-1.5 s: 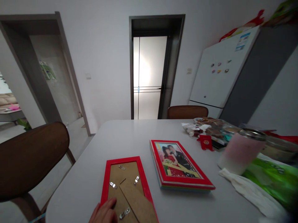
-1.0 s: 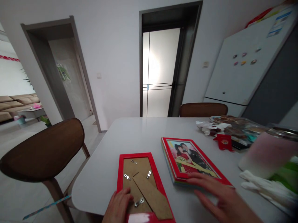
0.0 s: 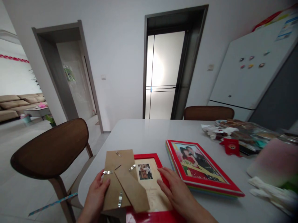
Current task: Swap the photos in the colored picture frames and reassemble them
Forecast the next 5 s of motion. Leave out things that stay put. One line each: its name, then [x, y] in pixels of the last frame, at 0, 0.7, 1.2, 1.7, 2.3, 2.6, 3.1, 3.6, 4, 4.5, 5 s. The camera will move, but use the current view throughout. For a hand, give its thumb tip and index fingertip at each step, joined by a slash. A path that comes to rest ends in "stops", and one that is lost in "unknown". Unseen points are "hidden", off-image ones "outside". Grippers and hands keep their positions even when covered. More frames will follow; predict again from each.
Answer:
brown backing board with stand: [122, 180] [97, 184] [97, 184] [97, 184] [97, 184] [97, 184] [97, 184] [97, 184] [97, 184] [101, 186] [115, 188]
purple wedding photo with cream paper back: [150, 181] [149, 180] [124, 178] [120, 186] [122, 173] [137, 180] [147, 182] [146, 183] [145, 184] stops
left hand: [111, 177]/[109, 170] [146, 210]/[142, 183] [118, 190]/[112, 170] [105, 205]/[105, 191] [125, 194]/[127, 173] [128, 183]/[123, 170] [136, 212]/[138, 191] [143, 216]/[141, 196] [141, 208]/[143, 193] [96, 218]/[102, 190] [114, 211]/[112, 190]
right hand: [159, 182]/[155, 172] [163, 173]/[164, 160] [163, 176]/[160, 163] [159, 182]/[155, 171] [132, 169]/[135, 154] [150, 172]/[150, 164] [157, 171]/[152, 159] [156, 170]/[153, 164] [154, 171]/[156, 170] [128, 190]/[127, 179] [132, 208]/[127, 188]

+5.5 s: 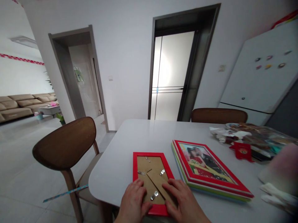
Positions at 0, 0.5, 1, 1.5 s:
left hand: [149, 204]/[149, 193] [152, 216]/[150, 205] [152, 218]/[149, 206] [153, 219]/[149, 205]
right hand: [168, 201]/[162, 186] [160, 208]/[152, 200] [165, 176]/[160, 174] [154, 175]/[149, 173]

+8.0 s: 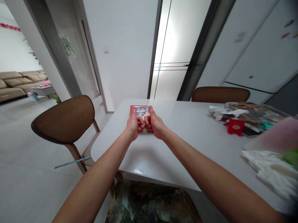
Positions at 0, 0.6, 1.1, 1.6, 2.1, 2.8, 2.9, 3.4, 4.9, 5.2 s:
red picture frame (purple wedding photo): [141, 115] [144, 118] [169, 148] [151, 154] [150, 148] [150, 148] [150, 148] [150, 148] [154, 149] [154, 150]
brown backing board with stand: hidden hidden [168, 148] [151, 154] [150, 148] [150, 148] [150, 148] [150, 148] [121, 144] [118, 148]
purple wedding photo with cream paper back: [142, 113] [144, 118] hidden hidden hidden hidden hidden hidden [154, 150] [154, 150]
left hand: [132, 105]/[141, 122] [139, 127]/[142, 128] [167, 175]/[173, 161] [156, 180]/[159, 171] [150, 166]/[150, 153] [141, 162]/[139, 148] [141, 162]/[139, 148] [141, 162]/[140, 149] [113, 145]/[115, 146] [108, 148]/[106, 145]
right hand: [151, 105]/[149, 123] [147, 134]/[143, 131] [186, 138]/[177, 130] [166, 151]/[161, 140] [165, 147]/[159, 140] [143, 143]/[141, 143] [140, 142]/[139, 144] [154, 163]/[149, 162] [161, 144]/[162, 138] [170, 147]/[167, 138]

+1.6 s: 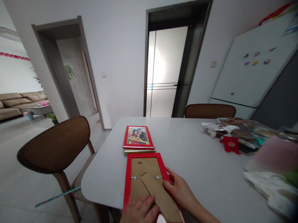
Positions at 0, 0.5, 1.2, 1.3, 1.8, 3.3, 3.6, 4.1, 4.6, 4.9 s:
red picture frame (purple wedding photo): [149, 184] [148, 175] [148, 175] [148, 175] [148, 175] [151, 177] [153, 178] [157, 180] [160, 183] [159, 184]
brown backing board with stand: [148, 185] [147, 175] [147, 175] [147, 175] [147, 175] [114, 175] [111, 180] [105, 180] stops
purple wedding photo with cream paper back: hidden hidden hidden hidden hidden [152, 177] [152, 177] [154, 175] [129, 181] [130, 182]
left hand: [157, 221]/[159, 207] [148, 201]/[148, 182] [138, 195]/[136, 176] [138, 195]/[136, 176] [138, 195]/[136, 177] [107, 174]/[109, 175] [101, 177]/[99, 173] [167, 206]/[168, 178] [115, 196]/[114, 186] [115, 197]/[116, 189]
right hand: [164, 180]/[159, 165] [164, 172]/[157, 164] [140, 169]/[138, 169] [137, 168]/[136, 170] [153, 195]/[147, 195] [159, 170]/[159, 161] [169, 173]/[166, 162] [165, 169]/[166, 155] [173, 172]/[171, 166] [173, 174]/[171, 167]

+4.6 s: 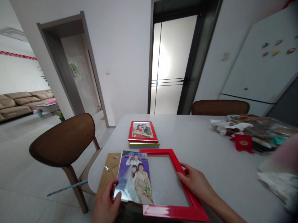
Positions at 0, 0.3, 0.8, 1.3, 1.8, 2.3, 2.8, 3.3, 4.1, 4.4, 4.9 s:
brown backing board with stand: [110, 173] [110, 173] [110, 173] [110, 173] [110, 173] [110, 173] [117, 175] [130, 172] [157, 173] stops
purple wedding photo with cream paper back: [134, 177] [135, 178] [135, 178] [138, 164] [167, 175] [166, 176] [163, 176] [163, 176] hidden hidden hidden
left hand: [120, 190]/[119, 181] [120, 192]/[121, 184] [137, 209]/[144, 183] [133, 186]/[140, 169] [152, 192]/[147, 169] [160, 219]/[162, 194] [111, 202]/[116, 178] [123, 195]/[123, 179] [149, 194]/[154, 192] [157, 211]/[154, 199] [158, 207]/[154, 198]
right hand: [179, 170]/[177, 163] [179, 171]/[177, 165] [161, 172]/[159, 164] [148, 162]/[149, 152] [175, 167]/[167, 155] [173, 164]/[168, 161] [151, 174]/[149, 165] [144, 194]/[138, 175] [175, 193]/[169, 181] [173, 186]/[167, 179] [172, 170]/[167, 169]

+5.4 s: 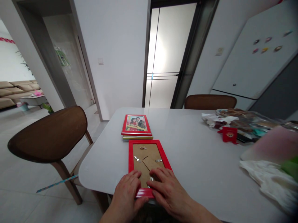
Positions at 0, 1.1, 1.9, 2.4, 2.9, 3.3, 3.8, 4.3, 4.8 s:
red picture frame (purple wedding photo): [149, 166] [149, 166] [150, 167] [189, 157] [197, 154] [197, 156] stops
brown backing board with stand: [148, 165] [148, 165] [150, 166] [180, 159] hidden hidden hidden hidden hidden
red picture frame (couple in red and black): [136, 124] [136, 124] [136, 124] [136, 124] [136, 124] [136, 124] [136, 131] [151, 165] [145, 175]
left hand: [146, 199]/[143, 188] [146, 201]/[142, 190] [151, 200]/[147, 187] [196, 196]/[168, 157] [186, 172]/[183, 154] [146, 150]/[141, 141] [128, 144]/[130, 143] [155, 193]/[151, 166] [163, 214]/[164, 188]
right hand: [154, 190]/[146, 187] [142, 155]/[139, 152] [165, 142]/[161, 143] [186, 159]/[183, 155] [206, 149]/[203, 146] [175, 143]/[173, 136] [141, 145]/[137, 142] [168, 151]/[163, 140] [161, 167]/[157, 154]

